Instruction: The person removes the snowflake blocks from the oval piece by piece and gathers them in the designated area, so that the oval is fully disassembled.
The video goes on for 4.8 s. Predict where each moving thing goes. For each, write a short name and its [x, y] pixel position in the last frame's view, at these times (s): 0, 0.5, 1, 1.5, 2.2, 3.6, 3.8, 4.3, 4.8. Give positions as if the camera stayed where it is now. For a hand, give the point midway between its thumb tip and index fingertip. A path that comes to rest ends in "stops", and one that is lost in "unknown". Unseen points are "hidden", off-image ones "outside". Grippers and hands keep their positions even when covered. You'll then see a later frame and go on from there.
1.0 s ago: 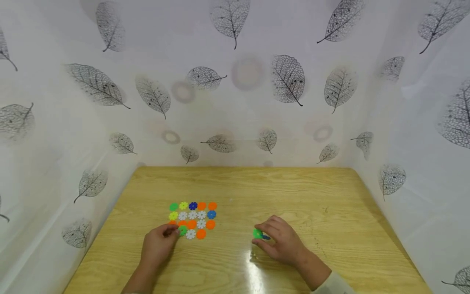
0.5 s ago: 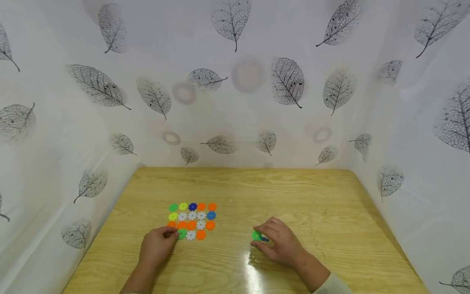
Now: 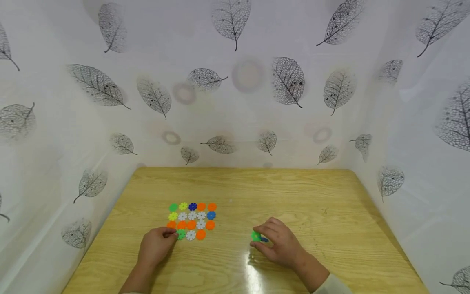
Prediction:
left hand: [176, 234] [176, 234] [179, 233] [186, 230] [196, 228] [208, 227] [211, 228] [216, 228] [221, 228]

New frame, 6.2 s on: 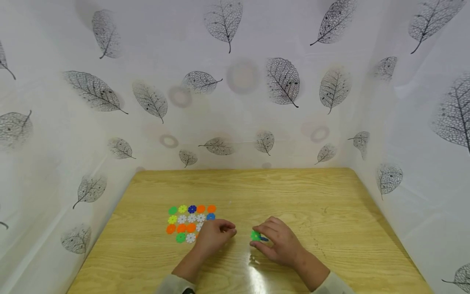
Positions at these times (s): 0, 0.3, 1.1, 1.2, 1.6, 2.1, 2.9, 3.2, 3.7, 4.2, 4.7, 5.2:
green snowflake block: [256, 236] [254, 236] [255, 237] [254, 236] [254, 236] [253, 237] [252, 238] [252, 238] [252, 238] [248, 235] [242, 234] [242, 235]
blue snowflake block: [264, 239] [263, 239] [263, 240] [263, 240] [263, 240] [262, 240] [261, 240] [260, 241] [260, 240] [255, 238] [249, 235] [248, 236]
left hand: [235, 231] [238, 231] [243, 232] [244, 232] [245, 232] [247, 232] [248, 235] [251, 236] [249, 238] [244, 234] [239, 233] [238, 234]

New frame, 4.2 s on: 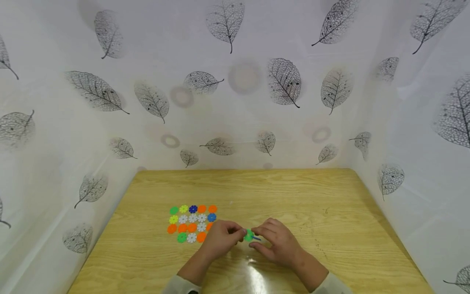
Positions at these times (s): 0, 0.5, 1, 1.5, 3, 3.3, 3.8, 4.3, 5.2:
green snowflake block: [249, 235] [243, 234] [243, 235] [234, 229] [205, 226] [201, 227] [193, 229] [186, 232] [175, 233]
blue snowflake block: [256, 238] [250, 235] [250, 237] [254, 233] [253, 229] [248, 230] [245, 228] [239, 229] [227, 232]
left hand: [245, 235] [240, 233] [239, 234] [229, 229] [202, 225] [198, 227] [189, 229] [182, 232] [169, 233]
right hand: [250, 239] [250, 238] [251, 239] [257, 235] [255, 232] [251, 233] [247, 231] [242, 232] [230, 234]

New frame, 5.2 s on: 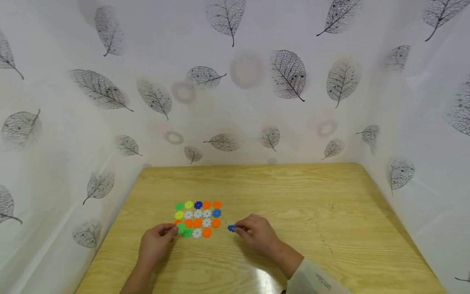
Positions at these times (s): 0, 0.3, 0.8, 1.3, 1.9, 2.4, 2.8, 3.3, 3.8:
blue snowflake block: [231, 228] [229, 229] [224, 230] [220, 229] [218, 230] stops
right hand: [234, 230] [230, 230] [225, 229] [221, 227] stops

